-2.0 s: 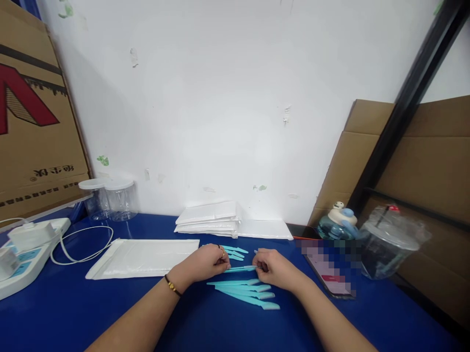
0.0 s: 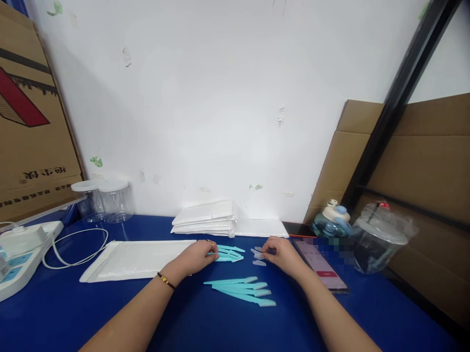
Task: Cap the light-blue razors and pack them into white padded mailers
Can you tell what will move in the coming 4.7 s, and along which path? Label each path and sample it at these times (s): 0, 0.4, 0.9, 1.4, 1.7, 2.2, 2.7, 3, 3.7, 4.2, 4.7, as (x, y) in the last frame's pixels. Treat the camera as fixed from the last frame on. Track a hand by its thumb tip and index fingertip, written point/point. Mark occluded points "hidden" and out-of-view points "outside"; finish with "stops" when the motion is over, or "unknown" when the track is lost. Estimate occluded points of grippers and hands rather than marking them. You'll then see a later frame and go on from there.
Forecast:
light-blue razor: (231, 282) (231, 281) (225, 262) hidden hidden hidden hidden hidden hidden hidden hidden
light-blue razor: (240, 286) (240, 286) (240, 286) (241, 282) (237, 275) (226, 261) hidden hidden hidden hidden hidden
light-blue razor: (243, 290) (243, 290) (243, 290) (243, 290) (243, 290) (243, 290) (238, 279) (228, 265) stops
light-blue razor: (246, 297) (246, 297) (246, 297) (246, 297) (246, 297) (246, 297) (246, 297) (246, 297) (242, 287) (235, 282) (233, 284)
clear razor cap: (268, 303) (268, 303) (268, 303) (268, 303) (268, 303) (268, 303) (268, 303) (268, 303) (261, 287) (262, 260) hidden
left hand: (218, 256)/(215, 258) (226, 269)/(224, 263) (220, 266)/(219, 270) (227, 281)/(227, 279) (220, 275)/(225, 280) (216, 262)/(221, 260) (225, 280)/(227, 282) (218, 270)/(219, 265) (220, 284)/(222, 290) (214, 280)/(219, 284) (210, 281)/(215, 284)
right hand: (262, 254)/(263, 255) (255, 278)/(253, 276) (262, 268)/(261, 272) (263, 287)/(259, 285) (256, 279)/(255, 281) (269, 281)/(266, 279) (260, 284)/(258, 285) (266, 268)/(267, 270) (269, 290)/(266, 292) (266, 260)/(265, 263) (261, 293)/(261, 291)

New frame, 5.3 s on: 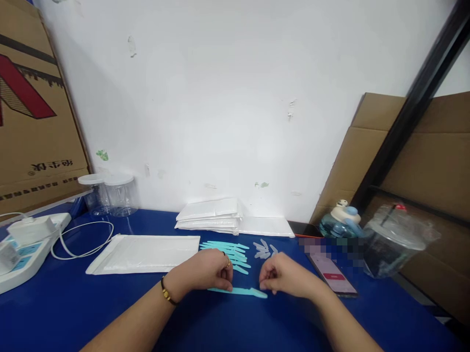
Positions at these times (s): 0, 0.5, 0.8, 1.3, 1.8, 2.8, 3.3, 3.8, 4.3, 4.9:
light-blue razor: hidden hidden hidden hidden (231, 262) (237, 274) (235, 279) stops
light-blue razor: (232, 267) (232, 274) (234, 276) (238, 282) stops
clear razor cap: hidden (268, 269) (257, 279) (255, 282) (257, 287) stops
clear razor cap: hidden hidden hidden hidden (270, 259) (254, 275) (254, 279) stops
clear razor cap: hidden hidden hidden hidden hidden hidden (256, 255) (254, 262) (251, 270) (253, 274)
left hand: (228, 287)/(228, 283) (222, 272)/(222, 271) (226, 275)/(224, 276) (233, 279)/(231, 275) (223, 262)/(224, 259) (238, 278)/(236, 276) (223, 263)/(223, 263) (222, 264)/(222, 266) (229, 268)/(227, 269) (223, 257)/(222, 260)
right hand: (265, 284)/(265, 287) (276, 275)/(274, 276) (265, 282)/(263, 283) (266, 274)/(263, 277) (277, 260)/(273, 260) (258, 278)/(257, 280) (265, 258)/(259, 256) (262, 259)/(262, 265) (256, 267)/(258, 274) (286, 263)/(285, 261)

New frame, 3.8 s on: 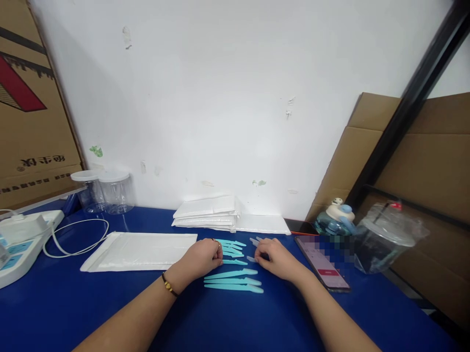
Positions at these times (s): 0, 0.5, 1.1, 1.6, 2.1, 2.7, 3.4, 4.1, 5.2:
light-blue razor: hidden hidden (231, 253) (230, 262) (230, 262) (236, 267) stops
light-blue razor: (228, 261) (231, 265) (230, 272) stops
light-blue razor: hidden hidden hidden hidden hidden hidden (226, 255) (235, 253) (234, 266)
clear razor cap: (251, 259) (248, 267) (250, 271) (250, 271) (250, 271) (250, 271) (250, 271) hidden hidden
clear razor cap: hidden hidden (280, 257) (254, 261) (255, 262) (251, 268) (252, 266) (252, 266) hidden
clear razor cap: hidden hidden hidden hidden hidden hidden (270, 247) (255, 248) (251, 265)
left hand: (219, 262)/(219, 264) (226, 266)/(224, 266) (220, 254)/(219, 258) (226, 257)/(225, 263) (226, 258)/(225, 264) (231, 263)/(230, 268) (219, 253)/(218, 255) (228, 256)/(228, 257) (218, 252)/(218, 253)
right hand: (259, 257)/(259, 263) (252, 265)/(254, 271) (282, 260)/(282, 258) (260, 265)/(259, 264) (261, 264)/(260, 266) (257, 269)/(255, 271) (273, 248)/(273, 249) (257, 248)/(260, 247) (259, 255)/(258, 255)

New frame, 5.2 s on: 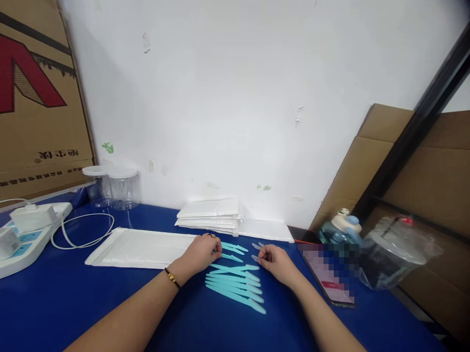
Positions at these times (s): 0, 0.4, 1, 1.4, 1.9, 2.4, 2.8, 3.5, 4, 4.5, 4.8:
light-blue razor: (226, 256) (232, 259) (233, 264) (233, 264) (233, 264) (233, 264) (233, 264) (233, 264) hidden hidden hidden
light-blue razor: (229, 248) (229, 248) (230, 248) (231, 255) (234, 260) (234, 260) (234, 260) (234, 260) hidden hidden hidden
light-blue razor: (233, 245) (233, 245) (233, 245) (233, 245) (233, 245) (233, 246) (234, 247) (238, 252) (239, 255) hidden hidden
clear razor cap: (256, 258) (250, 261) (248, 267) (248, 267) (248, 267) (248, 267) (248, 267) hidden hidden hidden hidden
clear razor cap: (256, 246) (256, 246) (255, 246) (248, 259) (248, 263) (248, 263) (248, 263) hidden hidden hidden hidden
clear razor cap: (261, 244) (261, 244) (261, 244) (261, 244) (262, 243) (261, 249) (260, 252) (251, 255) hidden hidden hidden
left hand: (220, 254)/(220, 255) (226, 259)/(225, 260) (223, 251)/(225, 249) (224, 254)/(223, 256) (228, 251)/(230, 246) (228, 252)/(231, 247) (229, 253)/(232, 248) (237, 260)/(240, 254) (239, 284)/(241, 249) (234, 303)/(238, 285) (232, 314)/(233, 299)
right hand: (261, 260)/(260, 261) (254, 263)/(252, 265) (261, 249)/(255, 247) (254, 262)/(250, 262) (263, 249)/(259, 250) (265, 251)/(260, 252) (263, 251)/(259, 253) (255, 256)/(252, 256) (249, 258)/(249, 249) (243, 304)/(238, 275) (250, 305)/(241, 295)

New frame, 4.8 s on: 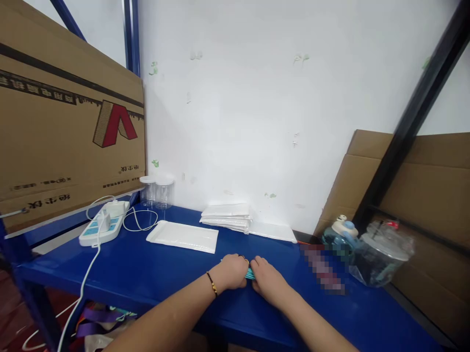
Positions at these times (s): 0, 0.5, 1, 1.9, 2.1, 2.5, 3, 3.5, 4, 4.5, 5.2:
bunch of light-blue razors: (249, 274) (270, 265) (283, 267) (275, 267) (270, 271) (255, 268) hidden hidden hidden hidden hidden
white padded mailer: (184, 237) (184, 236) (211, 265) (221, 267) (222, 268) (219, 274) (233, 232) (229, 235) (231, 245) (255, 236) (275, 229)
left hand: (245, 281)/(246, 273) (230, 260)/(221, 238) (215, 277)/(200, 290) (215, 284)/(225, 258) (216, 285)/(226, 259) (229, 293)/(235, 256) (238, 244)/(230, 224) (235, 248)/(221, 219) (230, 254)/(240, 233) (222, 240)/(224, 227) (222, 248)/(223, 235)
right hand: (258, 277)/(251, 272) (284, 281)/(280, 274) (294, 281)/(295, 281) (294, 278)/(283, 266) (289, 278)/(276, 266) (268, 270)/(255, 262) (247, 212)/(239, 202) (228, 228)/(229, 206) (253, 234)/(247, 239) unknown

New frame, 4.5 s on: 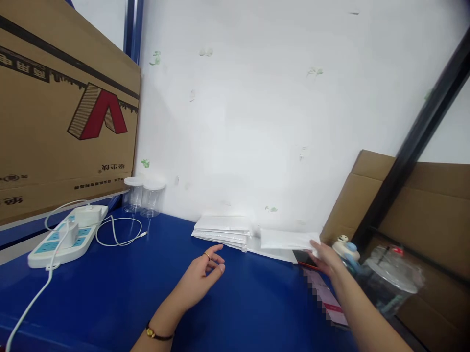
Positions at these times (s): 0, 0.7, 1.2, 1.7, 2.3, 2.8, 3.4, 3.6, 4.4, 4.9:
white padded mailer: (260, 261) (277, 248) stops
white padded mailer: (223, 223) (221, 223) (206, 264) (221, 265) (236, 255) (223, 251) (216, 221) (207, 221) (170, 256) (170, 256)
bunch of light-blue razors: hidden hidden hidden hidden (264, 286) (253, 278) (257, 269) (255, 268) (251, 284) (261, 288)
light-blue razor: hidden hidden hidden hidden hidden hidden (222, 263) (222, 263) (222, 263) (240, 280)
left hand: (222, 266)/(223, 248) (220, 275)/(221, 256) (203, 248)/(208, 250) (211, 238)/(204, 231) (225, 228)/(217, 219) (207, 222)/(205, 216) (222, 222)/(219, 201) (219, 220)/(215, 196) (222, 280)/(228, 248) (221, 276)/(222, 275)

